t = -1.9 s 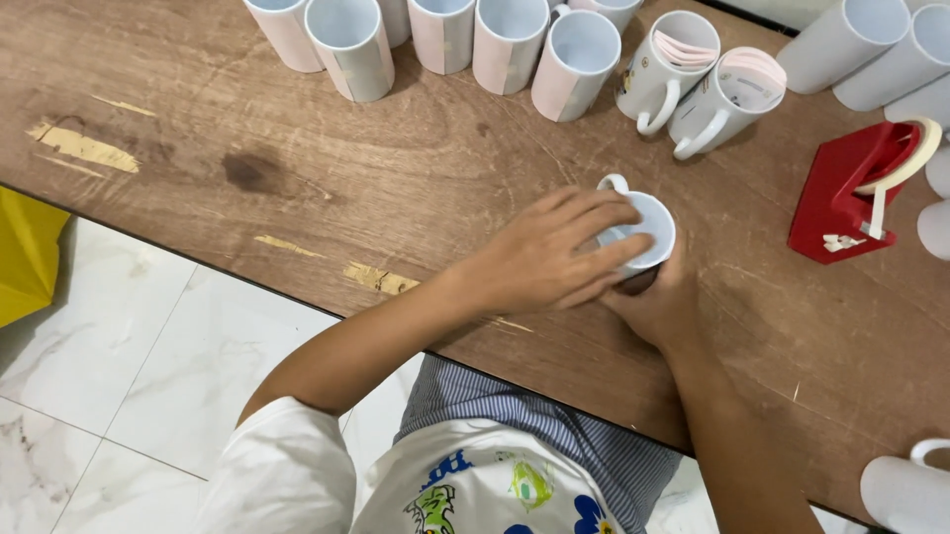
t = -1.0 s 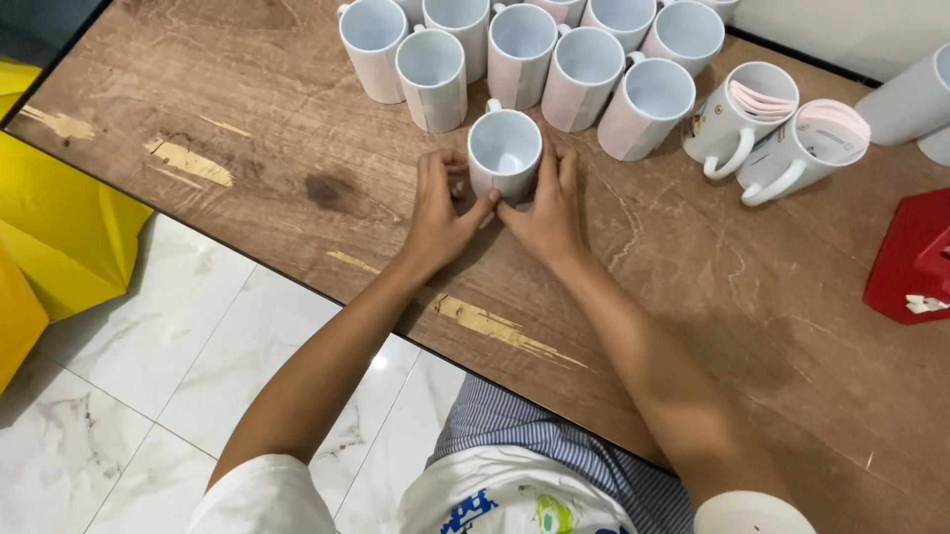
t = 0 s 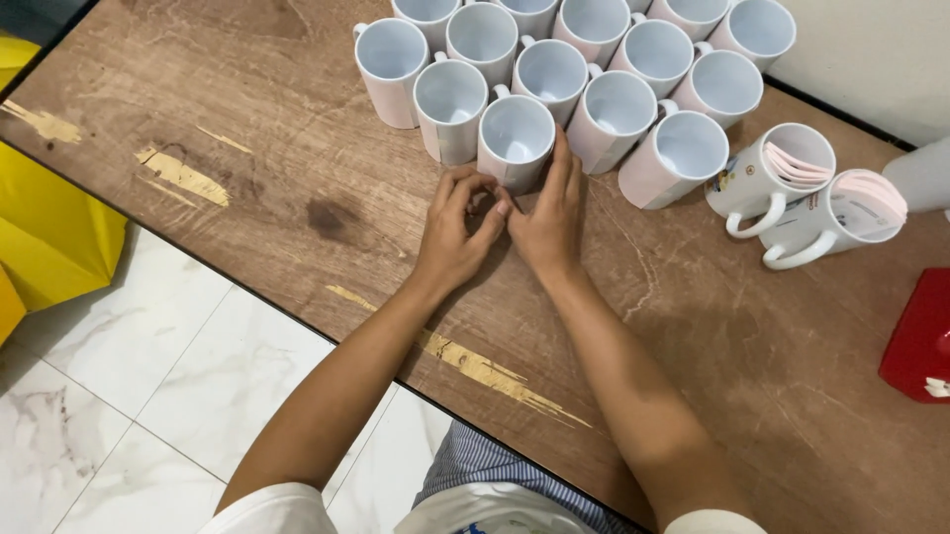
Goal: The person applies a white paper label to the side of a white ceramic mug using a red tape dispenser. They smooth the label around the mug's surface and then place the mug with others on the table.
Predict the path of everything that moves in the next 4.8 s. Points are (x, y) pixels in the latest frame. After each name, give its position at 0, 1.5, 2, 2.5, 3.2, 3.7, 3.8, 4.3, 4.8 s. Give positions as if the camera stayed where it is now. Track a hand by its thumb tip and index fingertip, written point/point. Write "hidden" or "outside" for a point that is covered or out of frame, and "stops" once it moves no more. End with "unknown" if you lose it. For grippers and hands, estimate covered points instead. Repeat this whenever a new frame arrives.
white ceramic mug: hidden outside outside outside outside (861, 413) (839, 391) (845, 392) (848, 386)
left hand: (508, 204)/(495, 181) outside outside outside outside (756, 337)/(750, 325) (733, 302)/(736, 307) (765, 346)/(775, 321) (789, 386)/(790, 360)
right hand: (500, 195)/(557, 129) outside outside outside outside (819, 456)/(875, 366) (722, 439)/(846, 368) (830, 412)/(828, 361) (852, 384)/(800, 365)

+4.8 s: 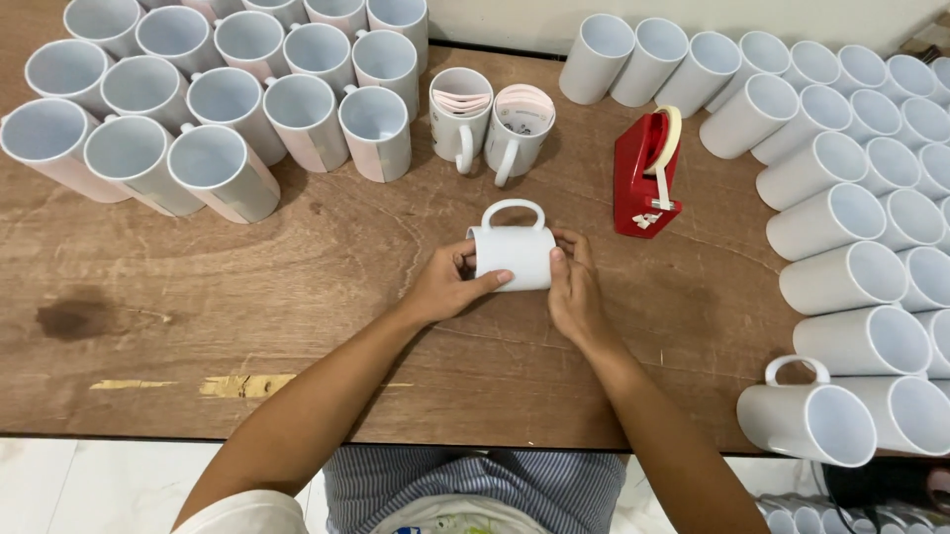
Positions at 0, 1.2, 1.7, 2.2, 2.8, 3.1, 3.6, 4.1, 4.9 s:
white ceramic mug: (512, 255) (482, 227) (464, 226) (460, 229) (461, 227) (463, 227) (464, 219) (470, 209) (492, 210)
pinkish-white paper label: hidden hidden hidden (447, 100) (439, 96) (446, 100) (470, 91) (493, 228) (500, 234)
left hand: (509, 277)/(508, 257) (499, 264)/(501, 259) (496, 263)/(497, 258) (495, 262)/(493, 262) (495, 260)/(498, 255) (495, 262)/(497, 255) (498, 258)/(499, 252) (492, 240)/(489, 253) (490, 246)/(445, 225)
right hand: (558, 254)/(538, 257) (536, 193)/(545, 193) (451, 116)/(453, 115) (456, 119)/(461, 119) (456, 95)/(449, 88) (463, 106)/(448, 96) (477, 88)/(464, 70) (472, 272)/(477, 259) (500, 268)/(512, 222)

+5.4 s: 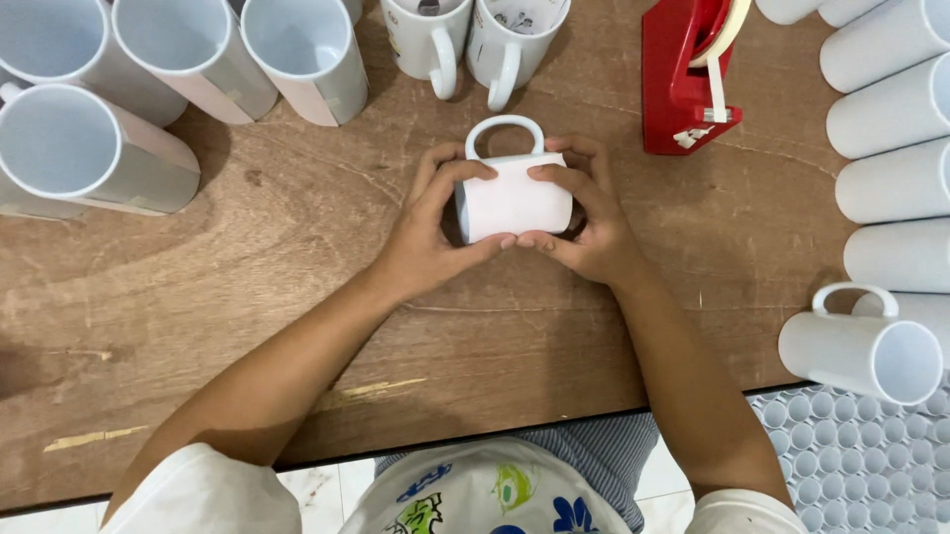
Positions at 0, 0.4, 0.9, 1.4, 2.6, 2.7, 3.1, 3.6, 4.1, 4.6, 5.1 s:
white ceramic mug: (512, 194) (514, 197) (516, 198) (515, 198) (523, 216) (522, 216) (523, 215) (525, 214) stops
pinkish-white paper label: (517, 199) (519, 201) (520, 203) (519, 205) (524, 235) (523, 233) (524, 231) (526, 230) (525, 221) stops
left hand: (511, 239)/(488, 172) (509, 241)/(491, 174) (512, 246)/(490, 170) (508, 244)/(489, 173) (506, 264)/(498, 212) (505, 265)/(498, 210) (505, 262)/(502, 205) (505, 263)/(501, 204) (503, 257)/(494, 193) stops
right hand: (515, 239)/(532, 171) (531, 231)/(540, 167) (535, 231)/(541, 169) (537, 230)/(541, 170) (536, 266)/(550, 207) (535, 266)/(552, 207) (536, 263)/(552, 204) (537, 261)/(552, 200) (538, 259)/(554, 188) stops

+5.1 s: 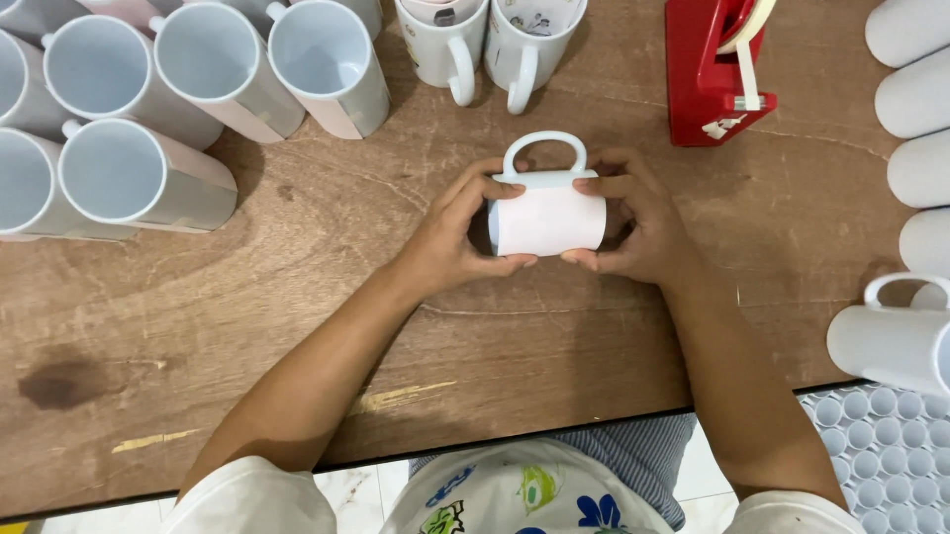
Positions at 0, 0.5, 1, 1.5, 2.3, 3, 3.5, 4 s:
small piece of masking tape: hidden hidden (748, 71) (759, 72) (752, 125) (592, 153) (617, 141) (602, 154)
right hand: (565, 257)/(577, 185) (663, 181)/(678, 130) (763, 67)/(740, 108) (773, 71)/(761, 90) (752, 129)/(803, 83) (584, 161)/(604, 126) (617, 139)/(624, 128) (610, 151)/(611, 152)

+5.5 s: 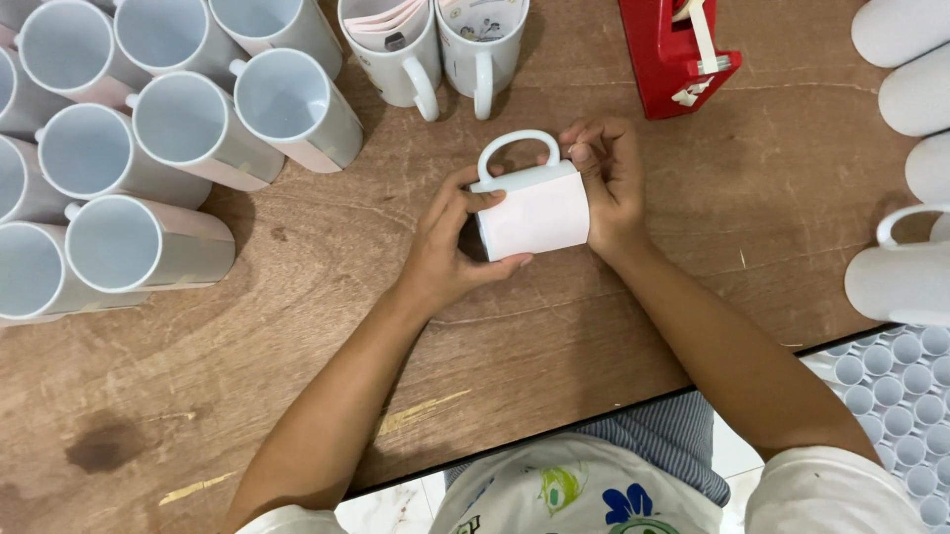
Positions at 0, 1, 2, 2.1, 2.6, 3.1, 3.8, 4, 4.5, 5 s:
small piece of masking tape: (572, 150) (575, 150) (613, 126) (605, 124) (566, 127) (565, 115) stops
right hand: (585, 143)/(584, 143) (581, 141)/(585, 144) (612, 125)/(645, 81) (603, 122)/(611, 103) (586, 192)/(571, 158) (580, 194)/(568, 135) (582, 202)/(567, 118) (580, 207)/(565, 116) (579, 206)/(565, 115) (580, 242)/(563, 118)

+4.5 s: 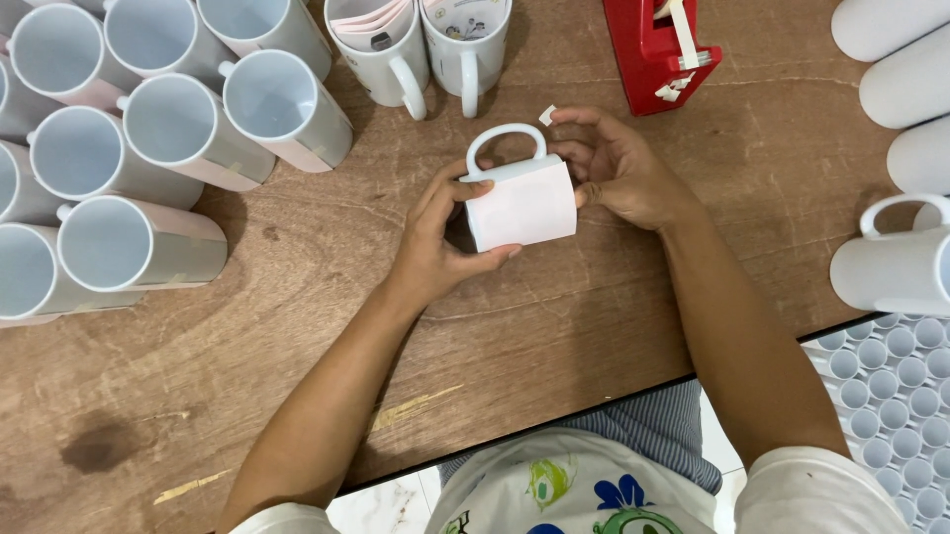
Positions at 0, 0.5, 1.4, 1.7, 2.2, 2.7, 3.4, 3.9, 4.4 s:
small piece of masking tape: (548, 114) (549, 114) (561, 101) (561, 102) (601, 106) (523, 162) (505, 180) (507, 187) (505, 176)
right hand: (565, 201)/(550, 112) (566, 236)/(547, 114) (563, 164)/(566, 95) (562, 166)/(565, 94) (593, 102)/(598, 80) (522, 160)/(520, 153) (503, 188)/(502, 181) (512, 195)/(513, 170) (504, 170)/(527, 140)

